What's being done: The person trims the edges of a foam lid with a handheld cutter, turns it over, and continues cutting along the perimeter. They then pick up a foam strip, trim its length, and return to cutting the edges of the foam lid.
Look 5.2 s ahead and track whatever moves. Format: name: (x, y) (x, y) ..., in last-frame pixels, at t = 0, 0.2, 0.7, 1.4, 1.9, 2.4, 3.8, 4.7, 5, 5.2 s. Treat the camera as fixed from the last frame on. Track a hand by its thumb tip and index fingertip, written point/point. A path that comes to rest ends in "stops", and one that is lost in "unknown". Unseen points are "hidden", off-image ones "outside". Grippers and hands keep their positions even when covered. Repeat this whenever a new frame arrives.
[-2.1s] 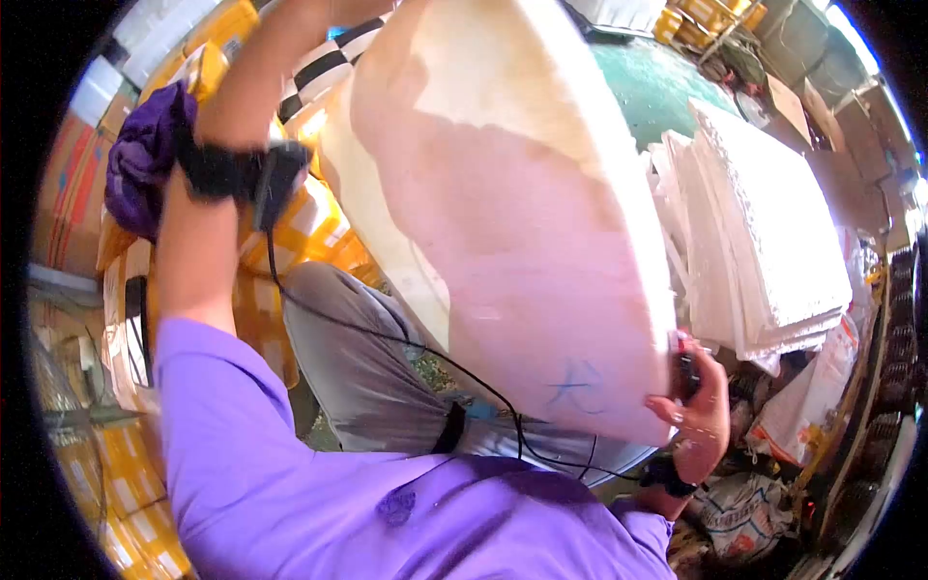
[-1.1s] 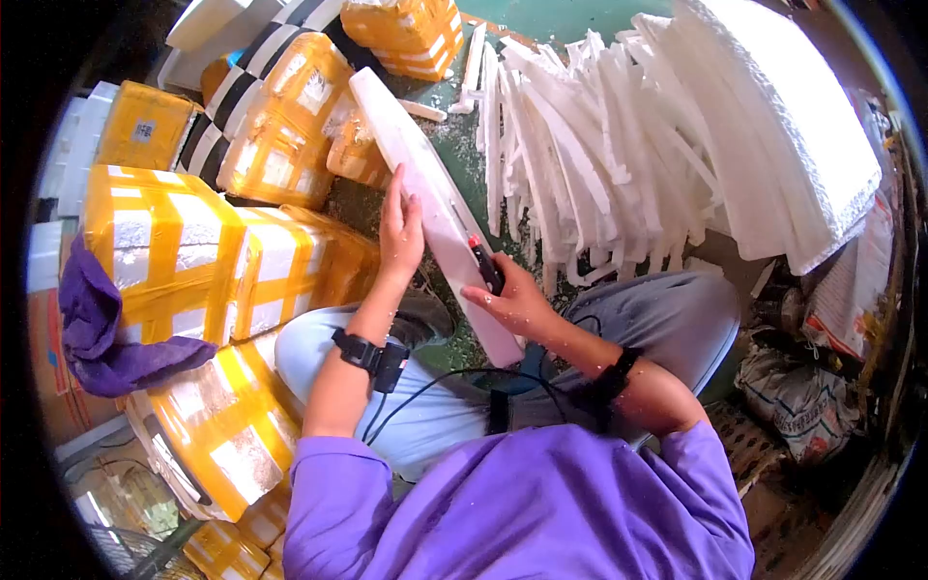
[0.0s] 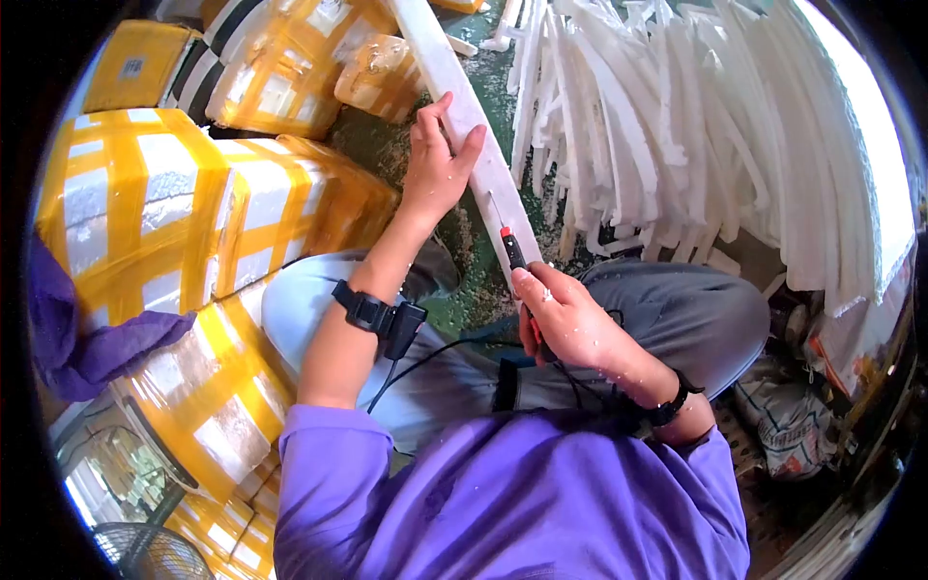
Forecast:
white foam lid: (473, 145) (473, 142) (475, 146) (507, 191) (513, 188) (469, 180) (452, 197) (435, 201) (436, 206) (438, 209)
red and black utility knife: (513, 254) (507, 256) (507, 259) (480, 288) (483, 287) (514, 241) (452, 260) (419, 240) stops
left hand: (484, 131)/(445, 98) (486, 131)/(447, 99) (479, 131)/(441, 100) (430, 131)/(393, 113) (440, 130)/(402, 109) (439, 142)/(391, 117) (362, 130)/(347, 106) (364, 153)/(339, 113) stops
right hand: (515, 274)/(523, 305) (502, 280)/(521, 305) (500, 285)/(518, 304) (482, 322)/(498, 319) (490, 323)/(499, 326) (516, 265)/(514, 252) (471, 280)/(476, 250) (429, 255)/(430, 222) (427, 261)/(432, 227) (429, 261)/(435, 229)

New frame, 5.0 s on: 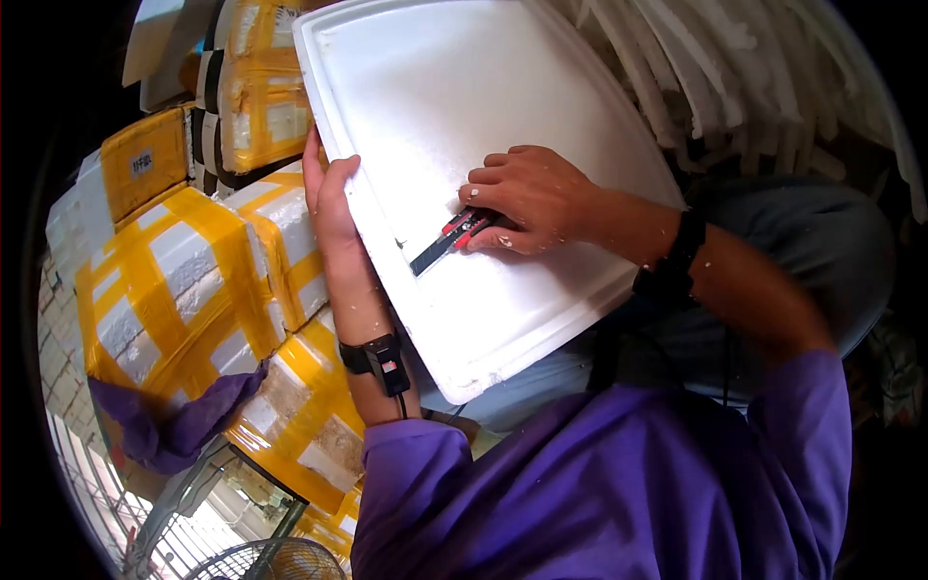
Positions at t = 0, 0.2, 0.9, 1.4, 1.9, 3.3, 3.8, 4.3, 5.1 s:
white foam lid: (471, 177) (477, 178) (486, 188) (470, 179) (473, 180) (479, 190) (479, 188) (478, 186) (465, 165)
red and black utility knife: (461, 231) (464, 230) (472, 237) (471, 234) (475, 237) (482, 254) (483, 256) (471, 249) (460, 244)
left hand: (355, 153)/(326, 125) (360, 157)/(330, 129) (369, 161)/(340, 134) (369, 160)/(330, 131) (361, 158)/(327, 124) (376, 170)/(348, 132) (384, 164)/(349, 126) (375, 154)/(340, 110) (362, 140)/(328, 113)
right hand: (473, 249)/(473, 204) (476, 248)/(477, 205) (481, 253)/(478, 210) (483, 250)/(479, 210) (487, 248)/(477, 212) (497, 262)/(487, 239) (496, 261)/(487, 242) (488, 256)/(473, 225) (464, 266)/(456, 225)

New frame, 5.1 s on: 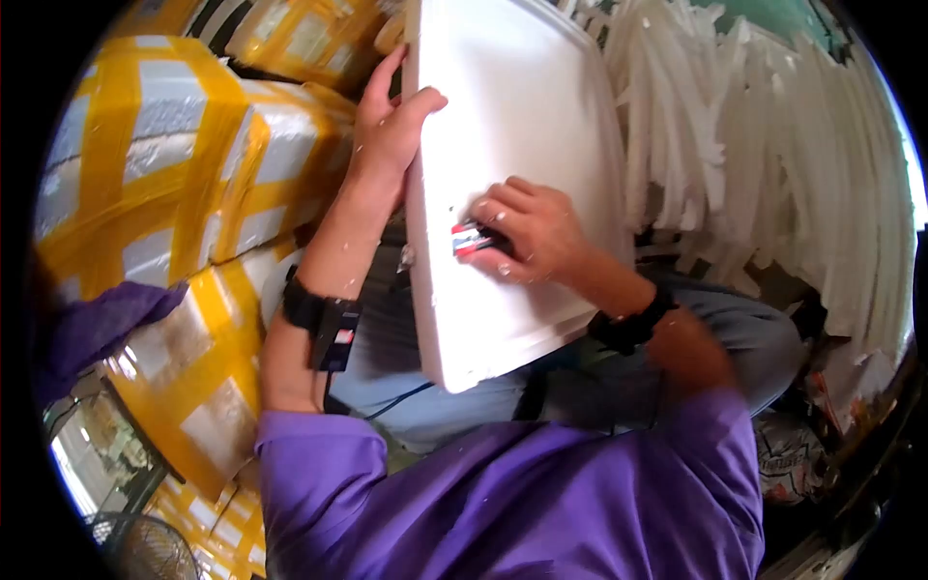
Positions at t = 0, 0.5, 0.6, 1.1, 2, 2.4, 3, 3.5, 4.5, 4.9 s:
white foam lid: (510, 171) (512, 169) (514, 170) (505, 162) (503, 159) (447, 149) (468, 163) (528, 202) (552, 164) (548, 161)
red and black utility knife: (476, 238) (487, 228) (489, 227) (494, 221) (510, 210) (577, 166) (571, 145) (558, 211) (534, 206) (528, 199)
left hand: (444, 95)/(409, 50) (433, 86)/(406, 42) (432, 84)/(406, 40) (428, 80)/(408, 25) (421, 86)/(398, 28) (363, 102)/(308, 21) (386, 92)/(318, 23) (526, 139)/(494, 69) (555, 108)/(528, 47) (550, 109)/(524, 47)
right hand: (472, 260)/(478, 219) (483, 252)/(491, 210) (485, 250)/(492, 207) (492, 243)/(499, 201) (524, 215)/(529, 186) (573, 176)/(578, 162) (575, 167)/(564, 181) (554, 234)/(565, 223) (532, 203)/(530, 226) (526, 201)/(520, 230)

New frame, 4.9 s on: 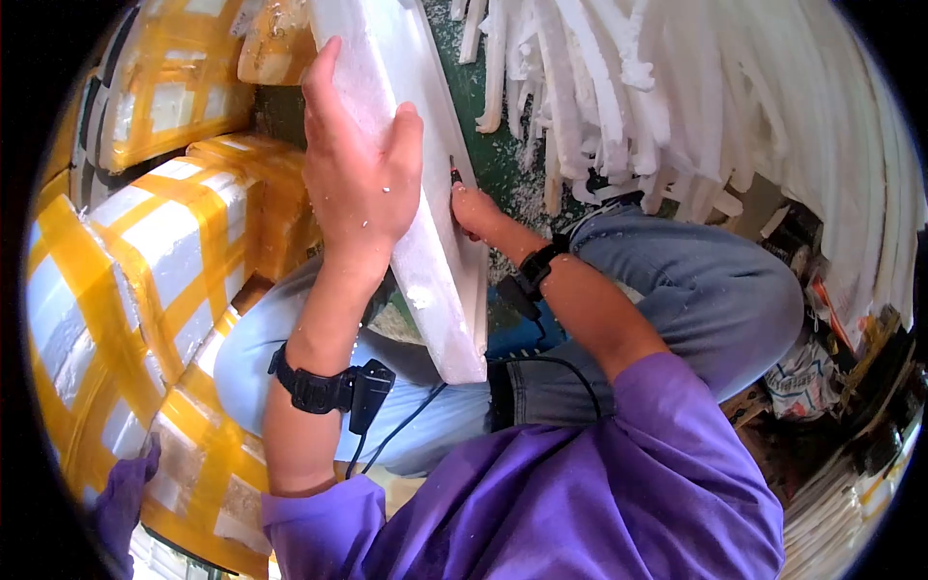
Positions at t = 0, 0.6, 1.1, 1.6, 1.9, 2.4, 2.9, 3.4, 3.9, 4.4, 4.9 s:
white foam lid: (423, 181) (423, 180) (413, 171) (381, 120) (384, 90) (379, 62) (367, 61) (359, 62) (360, 56) (357, 61) (354, 64)
red and black utility knife: (455, 177) (456, 172) (457, 171) (444, 90) (431, 33) (421, 13) (416, 10) (415, 15) (414, 26) (415, 33) (416, 36)
left hand: (406, 107)/(340, 42) (408, 108)/(342, 41) (400, 113)/(334, 43) (393, 144)/(320, 55) (404, 152)/(337, 62) (397, 164)/(324, 64) (381, 168)/(315, 69) (373, 166)/(308, 68) (381, 159)/(312, 61) (381, 160)/(314, 58) (380, 156)/(305, 55)
right hand: (454, 181)/(457, 213) (454, 169)/(449, 198) (454, 170)/(453, 201) (441, 98)/(445, 123) (432, 33)/(427, 60) (424, 12)/(420, 35) (417, 10)/(419, 32) (412, 15)/(417, 37) (412, 28)/(415, 54) (411, 34)/(417, 53) (413, 38)/(416, 58)

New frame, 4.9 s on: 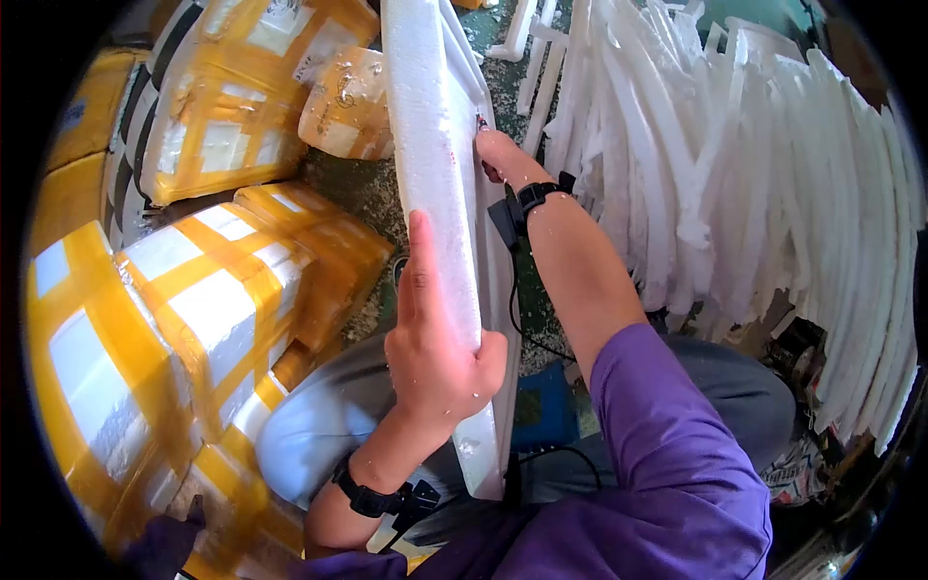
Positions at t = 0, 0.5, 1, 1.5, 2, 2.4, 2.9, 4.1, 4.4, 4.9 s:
white foam lid: (458, 232) (458, 233) (458, 254) (467, 281) (474, 294) (481, 309) (482, 320) (496, 320) (486, 299) (492, 314)
red and black utility knife: (481, 126) (483, 131) (488, 169) (491, 192) (493, 206) (500, 251) (500, 248) (511, 279) (508, 275) (506, 284)
left hand: (472, 327)/(411, 214) (470, 327)/(410, 213) (470, 330)/(407, 220) (478, 333)/(407, 225) (479, 332)/(408, 227) (481, 332)/(404, 230) (485, 332)/(410, 231) (495, 314)/(415, 209) (478, 269)/(397, 169) (478, 266)/(407, 167)
right hand: (478, 127)/(478, 151) (477, 136)/(476, 160) (486, 168)/(485, 192) (488, 195)/(485, 220) (491, 203)/(487, 232) (500, 252)/(496, 275) (499, 245)/(501, 274) (509, 275)/(513, 306) (505, 271)/(511, 302) (503, 281)/(504, 309)

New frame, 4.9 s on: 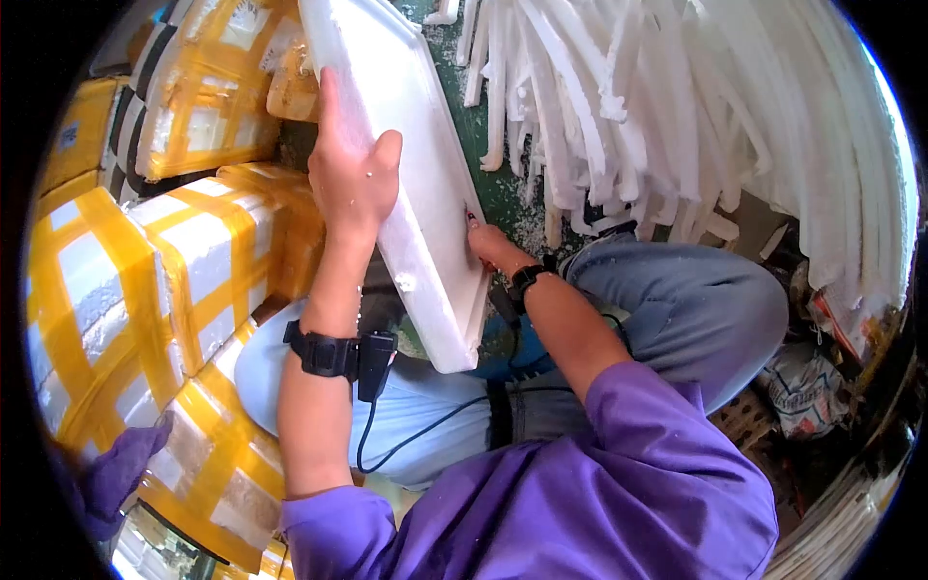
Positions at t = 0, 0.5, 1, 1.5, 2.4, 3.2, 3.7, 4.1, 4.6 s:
white foam lid: (409, 174) (409, 179) (416, 184) (422, 191) (434, 191) (405, 177) (343, 206) (362, 137) (375, 135)
red and black utility knife: (471, 220) (481, 239) (483, 241) (487, 248) (495, 263) (513, 274) (576, 137) (643, 93) (665, 68)
left hand: (388, 131)/(329, 71) (381, 132)/(320, 78) (393, 130)/(336, 76) (407, 126)/(347, 68) (411, 126)/(354, 68) (378, 139)/(320, 77) (189, 209)/(146, 128) (123, 214)/(144, 155) (123, 191)/(149, 153)
right hand: (467, 217)/(473, 246) (477, 237)/(481, 267) (480, 247)/(490, 266) (485, 258)/(494, 272) (493, 265)/(507, 291) (505, 271)/(531, 295) (560, 171)/(587, 166) (605, 126)/(633, 122) (640, 95)/(626, 110)

